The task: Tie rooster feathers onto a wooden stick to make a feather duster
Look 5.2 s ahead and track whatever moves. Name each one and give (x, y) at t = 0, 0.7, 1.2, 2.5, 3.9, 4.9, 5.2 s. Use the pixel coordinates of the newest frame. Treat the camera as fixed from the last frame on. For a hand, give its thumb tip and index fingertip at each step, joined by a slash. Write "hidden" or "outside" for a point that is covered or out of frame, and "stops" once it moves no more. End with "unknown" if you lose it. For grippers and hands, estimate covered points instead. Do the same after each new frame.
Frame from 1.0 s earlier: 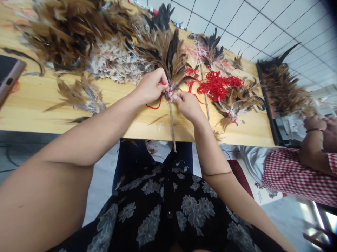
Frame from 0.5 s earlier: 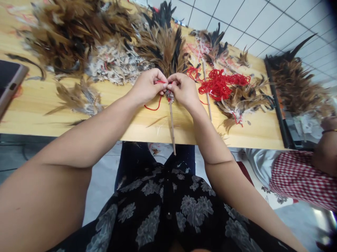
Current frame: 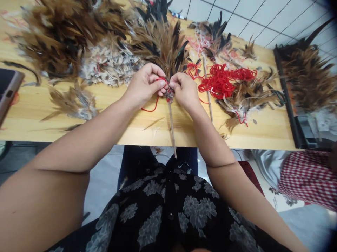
left hand: (168, 82)/(161, 77) (171, 72)/(166, 77) unknown

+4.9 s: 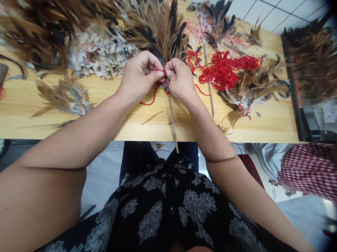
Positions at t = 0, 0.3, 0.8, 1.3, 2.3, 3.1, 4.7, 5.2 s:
feather duster on wooden stick: (162, 42) (162, 42) (164, 43) (160, 43) (163, 46) (162, 45) (178, 10) (140, 2)
red yarn strand: (154, 99) (154, 99) (155, 97) (152, 101) (149, 102) (165, 89) (159, 88) (153, 93)
left hand: (170, 76)/(158, 71) (168, 71)/(151, 69) (161, 69)/(148, 67) (161, 71)/(145, 66) (144, 71)/(137, 57) (164, 81)/(153, 86) (176, 61)/(161, 73) (180, 64)/(162, 77)
right hand: (164, 71)/(162, 75) (164, 70)/(163, 75) (171, 76)/(170, 74) (163, 76)/(157, 72) (159, 82)/(156, 86) (169, 85)/(172, 93) (150, 56)/(168, 73) (172, 65)/(163, 72)

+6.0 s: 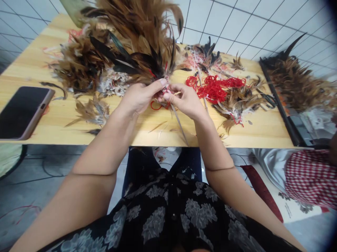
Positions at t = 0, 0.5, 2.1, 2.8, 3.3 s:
feather duster on wooden stick: (147, 46) (149, 46) (135, 47) (132, 48) (127, 48)
left hand: (169, 77)/(162, 86) (176, 83)/(165, 95) (170, 83)/(158, 84) (173, 81)/(163, 87) unknown
right hand: (151, 93)/(160, 95) (153, 93)/(160, 96) (163, 94)/(158, 95) (160, 90)/(159, 97) (160, 91)/(157, 92)

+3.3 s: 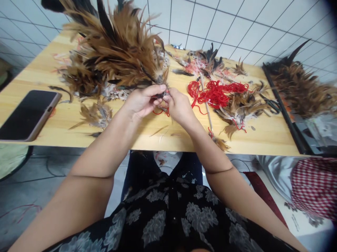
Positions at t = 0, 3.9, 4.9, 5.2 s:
feather duster on wooden stick: (132, 55) (235, 21) (197, 30) (186, 34)
red yarn strand: (160, 112) (164, 100) hidden hidden
right hand: (163, 95)/(160, 96) (225, 79)/(231, 93) (199, 87)/(209, 94) (196, 86)/(204, 95)

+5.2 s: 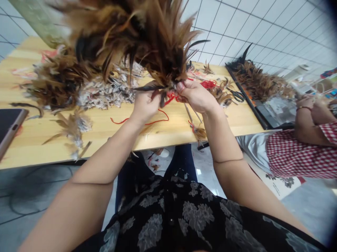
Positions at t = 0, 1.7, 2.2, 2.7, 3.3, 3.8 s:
feather duster on wooden stick: (150, 42) (119, 60) (113, 60) (125, 57) (151, 44) (143, 42)
red yarn strand: hidden hidden (154, 121) (155, 121) (153, 114) (128, 118)
right hand: (169, 85)/(177, 91) (151, 89)/(154, 95) (145, 92)/(149, 95) (153, 90)/(154, 92) (164, 82)/(168, 85) (174, 77)/(171, 79)

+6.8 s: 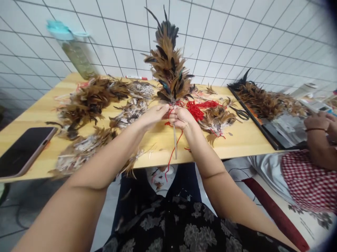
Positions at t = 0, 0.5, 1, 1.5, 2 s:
feather duster on wooden stick: (171, 71) (166, 82) (170, 79) (175, 79) (181, 77)
red yarn strand: (173, 149) (174, 145) (162, 133) (161, 133) hidden
left hand: (175, 103)/(170, 113) (177, 117)/(170, 119) (160, 104)/(155, 110) (156, 110)/(153, 108) unknown
right hand: (169, 114)/(172, 108) (165, 114)/(169, 109) (172, 109)/(174, 106) (173, 100)/(179, 104) (181, 101)/(180, 101)

